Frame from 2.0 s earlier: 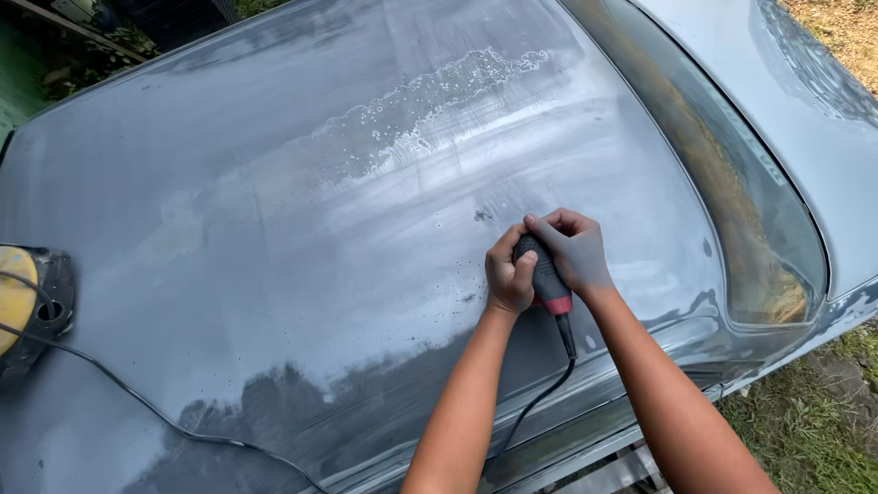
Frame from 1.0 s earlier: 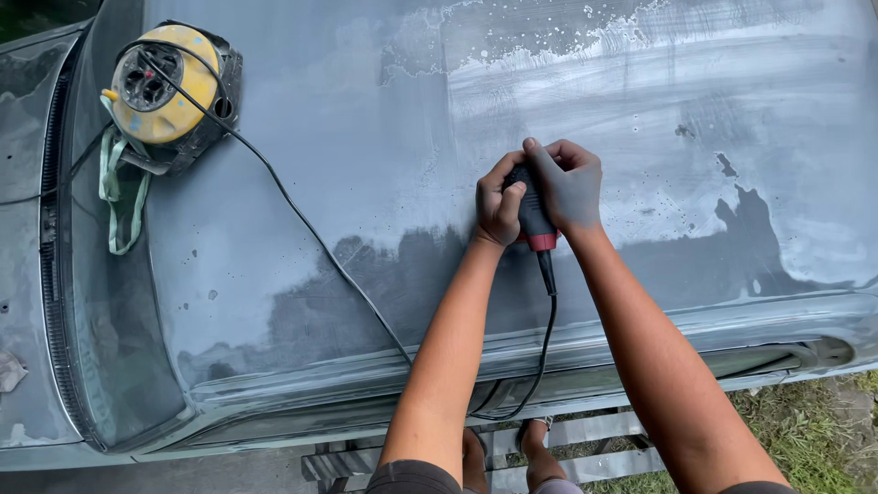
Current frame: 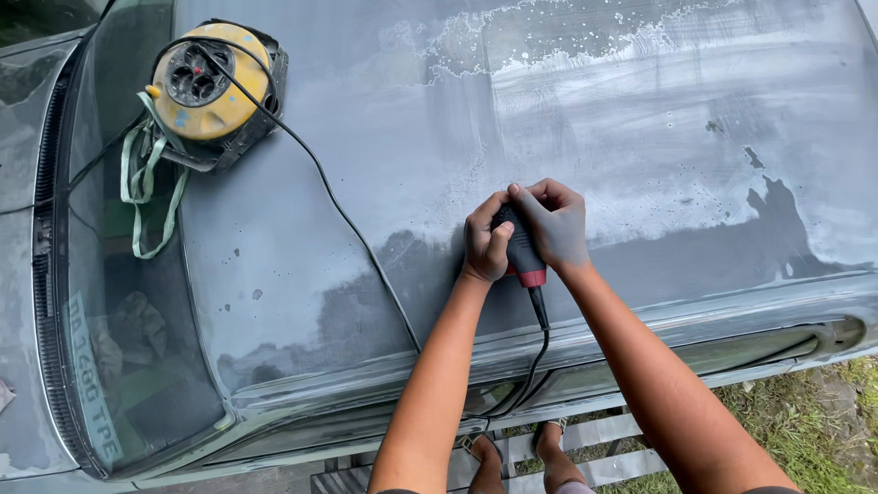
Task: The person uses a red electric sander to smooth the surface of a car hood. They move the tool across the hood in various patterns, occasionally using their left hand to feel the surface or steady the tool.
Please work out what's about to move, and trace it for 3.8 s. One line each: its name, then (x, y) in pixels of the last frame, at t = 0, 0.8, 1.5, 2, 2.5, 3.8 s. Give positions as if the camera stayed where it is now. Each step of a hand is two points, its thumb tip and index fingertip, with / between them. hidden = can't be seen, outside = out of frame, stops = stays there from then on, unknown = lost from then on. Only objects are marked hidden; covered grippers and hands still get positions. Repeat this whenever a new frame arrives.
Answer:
red and black electric sander: (520, 247) (515, 243) (525, 247) (553, 237) (563, 237) (560, 261)
left hand: (511, 222)/(525, 201) (503, 220)/(519, 197) (511, 217)/(525, 191) (537, 211)/(547, 186) (556, 211)/(570, 188) (502, 260)/(495, 229)
right hand: (515, 185)/(521, 199) (505, 182)/(515, 197) (518, 179)/(535, 203) (534, 174)/(548, 188) (554, 176)/(564, 189) (548, 266)/(586, 222)

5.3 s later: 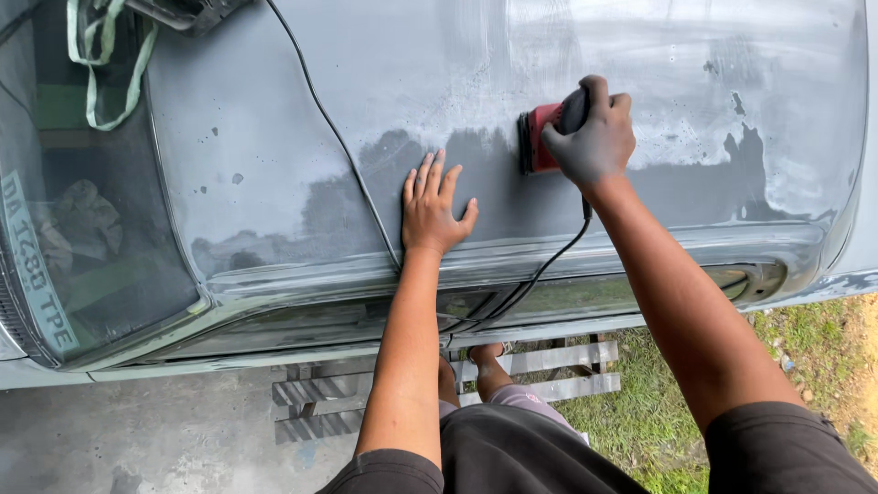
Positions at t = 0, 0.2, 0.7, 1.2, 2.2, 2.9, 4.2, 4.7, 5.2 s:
red and black electric sander: (553, 133) (547, 134) (548, 146) (546, 148) (550, 137) (549, 137) (544, 142) (542, 164) (571, 132)
right hand: (550, 135)/(575, 100) (545, 137)/(569, 99) (550, 143)/(571, 103) (550, 139)/(573, 99) (553, 131)/(576, 98) (550, 137)/(575, 100) (546, 139)/(570, 103) (545, 149)/(571, 115) (572, 127)/(606, 88)

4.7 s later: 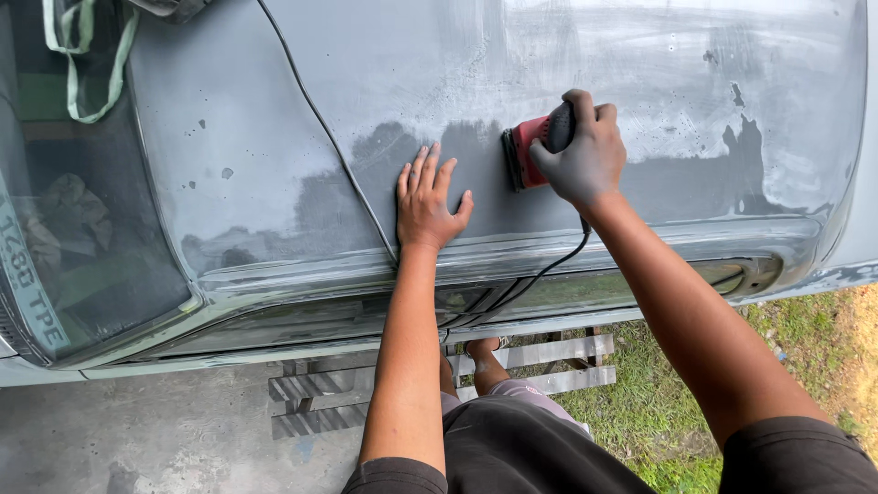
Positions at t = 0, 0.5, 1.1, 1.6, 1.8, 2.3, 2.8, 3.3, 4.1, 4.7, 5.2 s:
red and black electric sander: (538, 147) (567, 113) (585, 121) (596, 126) (606, 122) (606, 130) (610, 121) (616, 119) (623, 120) (653, 115) (644, 119)
left hand: (465, 191)/(454, 160) (464, 191)/(452, 158) (476, 191)/(456, 151) (500, 175)/(484, 137) (502, 169)/(490, 132) (509, 170)/(492, 130) (515, 174)/(494, 133) (514, 175)/(492, 134) (513, 175)/(492, 132) (542, 167)/(536, 119) (542, 165)/(534, 116)
right hand: (541, 131)/(567, 95) (569, 108)/(604, 67) (582, 123)/(614, 76) (597, 132)/(623, 81) (607, 121)/(642, 78) (606, 121)/(641, 85) (614, 117)/(647, 84) (618, 118)/(653, 83) (630, 117)/(664, 81) (647, 120)/(689, 86) (642, 121)/(682, 89)

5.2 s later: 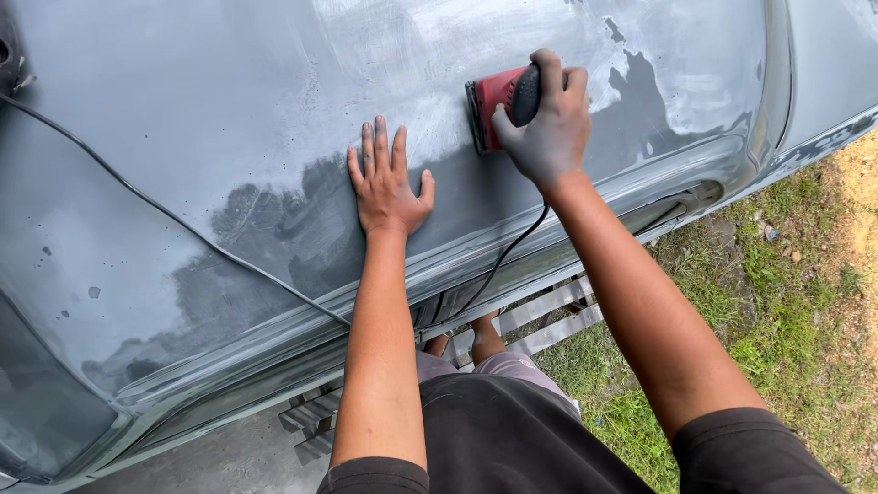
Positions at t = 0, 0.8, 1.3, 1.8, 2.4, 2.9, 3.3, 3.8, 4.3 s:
red and black electric sander: (503, 106) (473, 123) (467, 125) (520, 113) (538, 101) (553, 99) (554, 93) (541, 100) (530, 104)
right hand: (502, 109)/(530, 64) (469, 115)/(496, 72) (461, 123)/(487, 77) (518, 108)/(547, 63) (541, 96)/(573, 56) (560, 88)/(591, 46) (556, 90)/(589, 49) (543, 90)/(571, 49) (540, 91)/(566, 49)

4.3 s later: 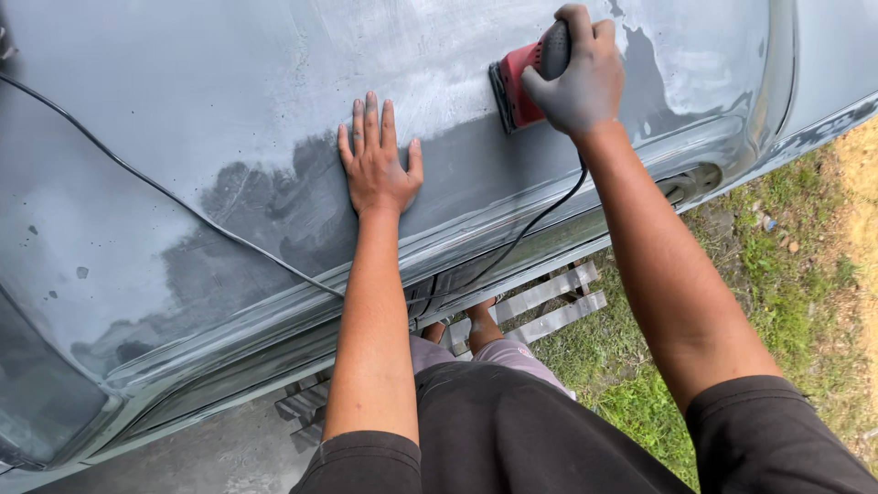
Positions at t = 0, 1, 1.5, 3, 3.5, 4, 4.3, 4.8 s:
red and black electric sander: (528, 78) (524, 73) (541, 56) (572, 53) (589, 56) (600, 42) (593, 53) (618, 43)
left hand: (419, 141)/(390, 99) (421, 143)/(390, 101) (422, 144)/(391, 100) (425, 112)/(396, 91) stops
right hand: (539, 64)/(565, 18) (531, 63)/(555, 13) (540, 59)/(569, 8) (574, 53)/(603, 2) (594, 50)/outside (604, 40)/outside (597, 45)/outside (617, 41)/outside

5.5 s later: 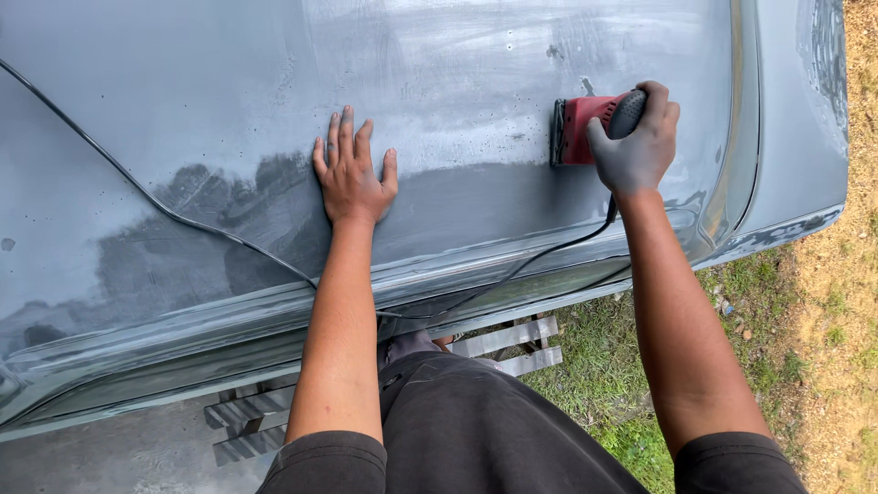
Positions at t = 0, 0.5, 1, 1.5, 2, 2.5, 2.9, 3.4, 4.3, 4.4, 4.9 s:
red and black electric sander: (595, 126) (592, 116) (599, 112) (602, 112) (606, 113) (601, 115) (606, 113) (606, 111) (601, 127) (609, 118) (607, 117)
left hand: (391, 149)/(371, 119) (413, 142)/(391, 111) stops
right hand: (598, 122)/(633, 93) (596, 119)/(632, 86) (602, 117)/(641, 84) (603, 110)/(640, 82) (607, 111)/(646, 84) (604, 113)/(642, 86) (608, 112)/(646, 82) (608, 122)/(649, 88) stops

